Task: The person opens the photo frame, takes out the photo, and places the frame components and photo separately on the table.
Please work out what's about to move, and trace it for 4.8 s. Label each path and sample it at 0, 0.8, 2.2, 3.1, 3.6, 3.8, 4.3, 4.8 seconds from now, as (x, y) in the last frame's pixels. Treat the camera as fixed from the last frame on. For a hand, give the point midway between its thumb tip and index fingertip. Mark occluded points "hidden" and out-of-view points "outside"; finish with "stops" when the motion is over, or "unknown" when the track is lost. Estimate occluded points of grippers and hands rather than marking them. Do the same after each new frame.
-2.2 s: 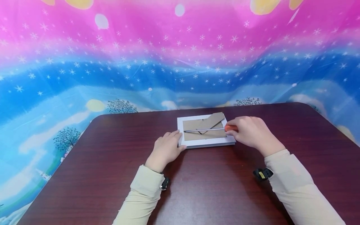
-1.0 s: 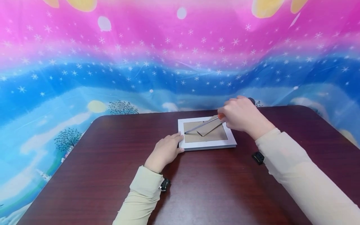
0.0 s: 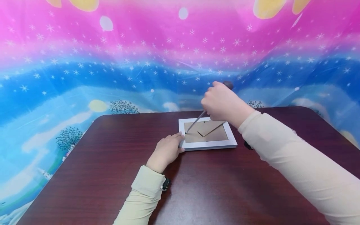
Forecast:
orange-handled screwdriver: (206, 110) (215, 113) (191, 111) (199, 110) (208, 110) (204, 110) (191, 112) (193, 112)
right hand: (213, 111) (221, 114) (193, 102) (207, 107) (215, 109) (212, 109) (195, 108) (198, 107)

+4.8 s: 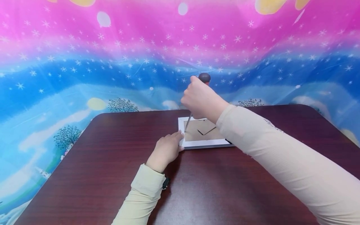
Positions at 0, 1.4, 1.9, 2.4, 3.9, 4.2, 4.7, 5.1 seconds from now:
orange-handled screwdriver: (192, 110) (222, 123) (230, 119) (236, 118) stops
right hand: (198, 105) (229, 121) (236, 120) (241, 119) (243, 120) stops

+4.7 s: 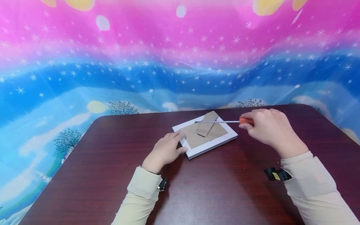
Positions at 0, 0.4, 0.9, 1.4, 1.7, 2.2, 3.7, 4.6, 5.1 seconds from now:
left hand: (188, 142) (188, 143) (188, 143) (191, 147) (194, 150) (191, 146) (187, 147) (189, 150) (188, 151)

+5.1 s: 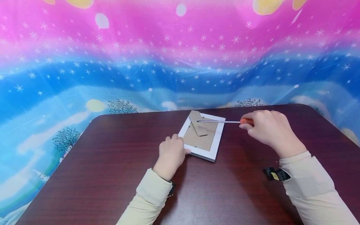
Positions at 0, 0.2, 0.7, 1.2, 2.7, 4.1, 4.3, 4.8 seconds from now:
orange-handled screwdriver: (238, 122) (238, 122) (238, 122) (238, 122) (231, 127) (229, 124) (228, 120) (221, 113)
left hand: (187, 150) (188, 151) (190, 151) (194, 153) (194, 145) stops
right hand: (244, 124) (244, 125) (244, 125) (244, 125) (237, 130) (235, 125) (234, 120) (229, 112)

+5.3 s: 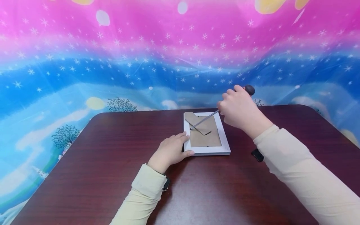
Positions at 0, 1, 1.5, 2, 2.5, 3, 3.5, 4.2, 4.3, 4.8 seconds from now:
orange-handled screwdriver: (218, 111) (223, 112) (209, 106) (209, 106) (223, 110) (227, 117) (225, 115) (211, 105) (209, 104) (194, 106)
right hand: (227, 110) (229, 111) (218, 104) (219, 106) (231, 111) (234, 118) (232, 115) (221, 103) (219, 102) (202, 101)

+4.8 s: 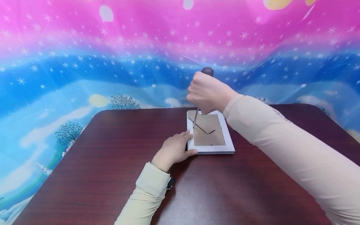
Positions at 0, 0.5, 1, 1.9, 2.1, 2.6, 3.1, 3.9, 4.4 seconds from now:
orange-handled screwdriver: (199, 105) (197, 106) (218, 106) (236, 114) (239, 116) (248, 115) (262, 112) (281, 114) (288, 118)
right hand: (207, 100) (203, 103) (226, 105) (243, 113) (245, 115) (254, 116) (269, 113) (287, 115) (296, 121)

